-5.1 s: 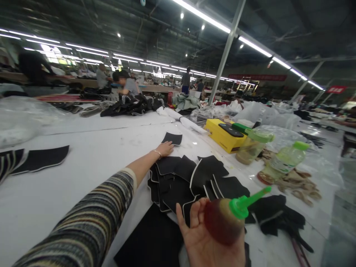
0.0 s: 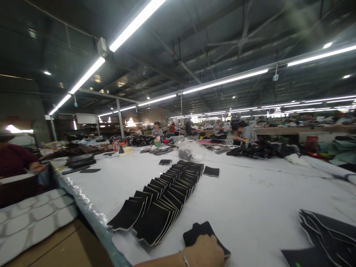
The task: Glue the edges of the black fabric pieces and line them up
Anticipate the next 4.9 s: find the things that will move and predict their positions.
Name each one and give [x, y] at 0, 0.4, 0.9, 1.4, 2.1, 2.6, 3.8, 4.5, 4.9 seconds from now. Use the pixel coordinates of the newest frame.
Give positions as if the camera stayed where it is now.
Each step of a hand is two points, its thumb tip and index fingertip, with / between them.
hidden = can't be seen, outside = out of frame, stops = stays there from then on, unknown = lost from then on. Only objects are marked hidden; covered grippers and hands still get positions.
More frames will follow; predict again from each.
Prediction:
glue squeeze bottle with green nozzle: hidden hidden hidden hidden [261, 254] [254, 254] [263, 258] outside outside
left hand: outside/[215, 260] [217, 262]/[214, 257] [222, 260]/[220, 250] [217, 256]/[223, 258] [219, 250]/[228, 248] [219, 253]/[227, 247] [219, 256]/[226, 250] stops

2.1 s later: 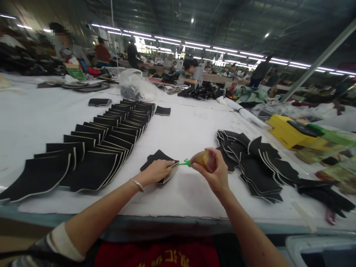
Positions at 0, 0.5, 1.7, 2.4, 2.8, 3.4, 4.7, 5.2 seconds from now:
glue squeeze bottle with green nozzle: [201, 161] [197, 163] [200, 163] [197, 170] [198, 170] [200, 167] [246, 144] [260, 146]
black fabric piece: [159, 163] [159, 163] [160, 164] [160, 164] [160, 164] [160, 164] [174, 140] [166, 110]
left hand: [169, 167]/[176, 163] [169, 169]/[175, 163] [170, 171]/[174, 165] [170, 171]/[174, 165] [170, 171]/[174, 164] [170, 171]/[174, 166] [166, 139]/[160, 138] [165, 109]/[164, 111]
right hand: [194, 163]/[205, 150] [188, 166]/[197, 152] [195, 164]/[203, 155] [192, 173]/[199, 162] [194, 174]/[200, 161] [197, 167]/[205, 156] [256, 137]/[243, 134] unknown

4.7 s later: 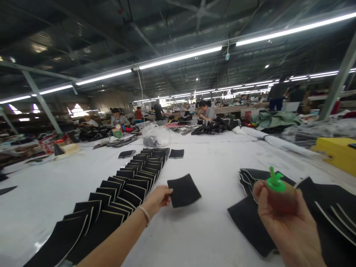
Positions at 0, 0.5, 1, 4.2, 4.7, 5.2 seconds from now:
glue squeeze bottle with green nozzle: [280, 197] [305, 200] [337, 206] hidden [237, 228] [209, 227]
black fabric piece: [184, 191] [177, 153] [174, 153] stops
black fabric piece: [251, 222] [251, 222] [251, 222] [167, 229] [167, 226] [165, 226]
left hand: [174, 190]/[167, 190] [176, 153]/[176, 154] [184, 157]/[184, 156] [187, 252]/[185, 237] [183, 232]/[190, 223] [184, 231]/[192, 226]

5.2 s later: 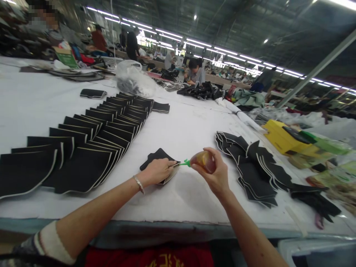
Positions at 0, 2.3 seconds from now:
glue squeeze bottle with green nozzle: [202, 161] [199, 174]
right hand: [194, 165]/[204, 151] [196, 176]/[203, 163]

